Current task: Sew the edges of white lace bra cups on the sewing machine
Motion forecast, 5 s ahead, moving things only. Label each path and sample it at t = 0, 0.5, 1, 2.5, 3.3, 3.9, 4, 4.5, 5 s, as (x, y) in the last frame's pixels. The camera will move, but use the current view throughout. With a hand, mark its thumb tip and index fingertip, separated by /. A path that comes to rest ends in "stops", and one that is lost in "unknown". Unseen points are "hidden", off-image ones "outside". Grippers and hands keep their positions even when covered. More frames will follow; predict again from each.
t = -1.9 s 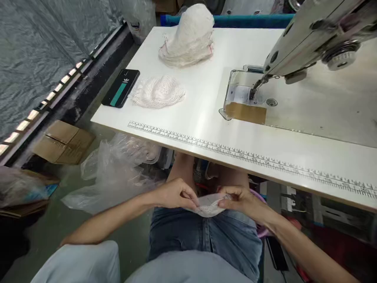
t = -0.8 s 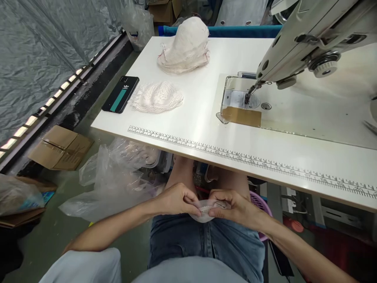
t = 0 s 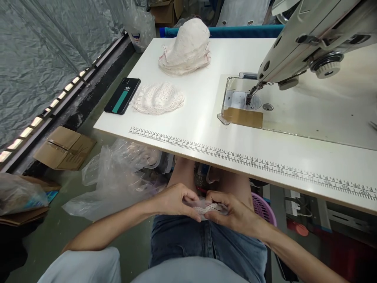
white lace bra cup: (206, 209) (205, 209) (206, 211) (206, 216) stops
left hand: (204, 222)/(202, 213) (201, 215)/(200, 213) (203, 215)/(201, 213) (202, 222)/(200, 219) (199, 222)/(201, 219) (196, 223)/(199, 219) (195, 223)/(199, 219) (194, 224)/(200, 214) (193, 227)/(200, 220)
right hand: (205, 213)/(209, 214) (208, 212)/(212, 213) (209, 214)/(217, 212) (212, 216)/(213, 219) (210, 223)/(208, 223) (215, 219)/(212, 220) (215, 217)/(212, 218) (214, 216)/(213, 217) (212, 218)/(212, 221)

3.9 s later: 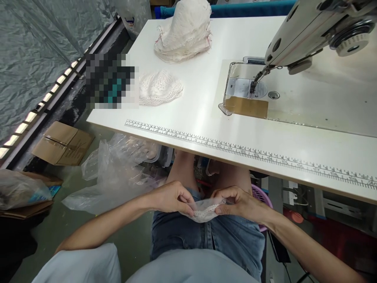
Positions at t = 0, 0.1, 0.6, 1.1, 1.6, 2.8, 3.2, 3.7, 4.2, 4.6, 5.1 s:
left hand: (196, 216)/(199, 212) (195, 216)/(199, 212) (194, 217)/(200, 207) (193, 220)/(200, 213) (195, 217)/(198, 212) (189, 218)/(191, 214) (199, 222)/(199, 215) (196, 215)/(195, 213) (199, 217)/(199, 213) stops
right hand: (216, 212)/(213, 213) (216, 210)/(212, 211) (215, 209)/(213, 209) (212, 211)/(212, 213) (209, 212)/(208, 213) (206, 214)/(208, 214) (204, 214)/(205, 215) (212, 212)/(211, 204) (211, 213)/(210, 209) (207, 210)/(208, 212) (207, 206)/(211, 206)

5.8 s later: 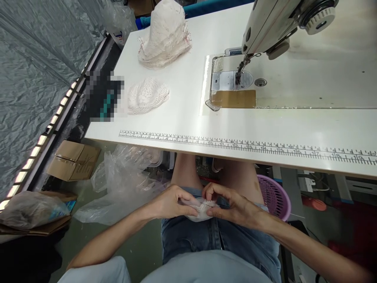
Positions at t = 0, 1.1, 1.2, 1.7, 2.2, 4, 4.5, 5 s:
white lace bra cup: (202, 211) (273, 179) (274, 186) (257, 210) (251, 198) (255, 205) (252, 204) (255, 206)
left hand: (200, 215)/(203, 210) (271, 180)/(273, 166) (261, 167)/(261, 172) (235, 192)/(240, 205) (235, 193)/(233, 201) (251, 204)/(240, 213) (256, 219)/(242, 218) (251, 192)/(250, 200)
right hand: (206, 209)/(209, 205) (295, 163)/(281, 168) (306, 181)/(285, 183) (258, 198)/(255, 200) (262, 185)/(263, 197) unknown

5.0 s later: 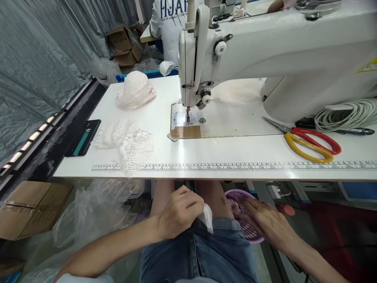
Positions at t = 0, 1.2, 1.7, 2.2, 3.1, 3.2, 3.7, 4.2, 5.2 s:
white lace bra cup: (206, 216) (196, 136) (199, 124) (198, 116) (197, 118) (198, 119) (198, 118) (197, 115) (197, 114)
left hand: (202, 205)/(203, 212) (183, 131)/(186, 134) (181, 121)/(185, 123) (187, 124)/(192, 123) (184, 123)/(187, 128) (183, 123)/(187, 129) (182, 124)/(186, 129) (185, 126)/(190, 127) (184, 122)/(190, 120)
right hand: (237, 215)/(234, 201) (195, 136)/(193, 130) (196, 120)/(192, 115) (197, 125)/(192, 130) (199, 129)/(192, 133) (198, 133)/(192, 136) (193, 138)/(191, 139) (191, 136)/(190, 131) (192, 140)/(190, 131)

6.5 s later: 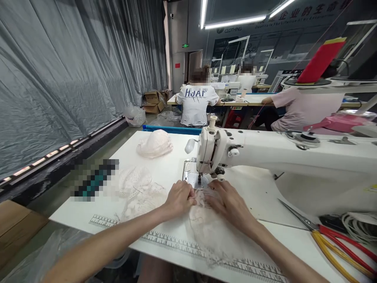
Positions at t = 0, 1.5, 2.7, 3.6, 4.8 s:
white lace bra cup: (211, 224) outside outside outside outside
left hand: (198, 200)/(192, 199) outside outside outside outside
right hand: (208, 195)/(208, 187) outside outside outside outside

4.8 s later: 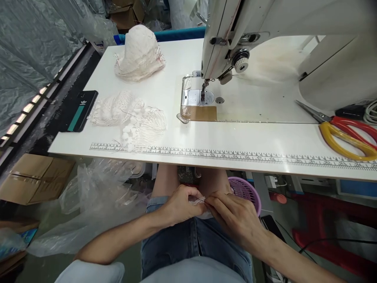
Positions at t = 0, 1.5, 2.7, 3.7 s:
white lace bra cup: (203, 208) (206, 211) (207, 216) (210, 221)
left hand: (209, 207)/(206, 207) (212, 207)/(206, 209) (216, 211)/(209, 214) (219, 215)/(210, 215)
right hand: (211, 204)/(207, 206) (218, 201)/(219, 210) (217, 207)/(215, 207) (223, 215)/(217, 221)

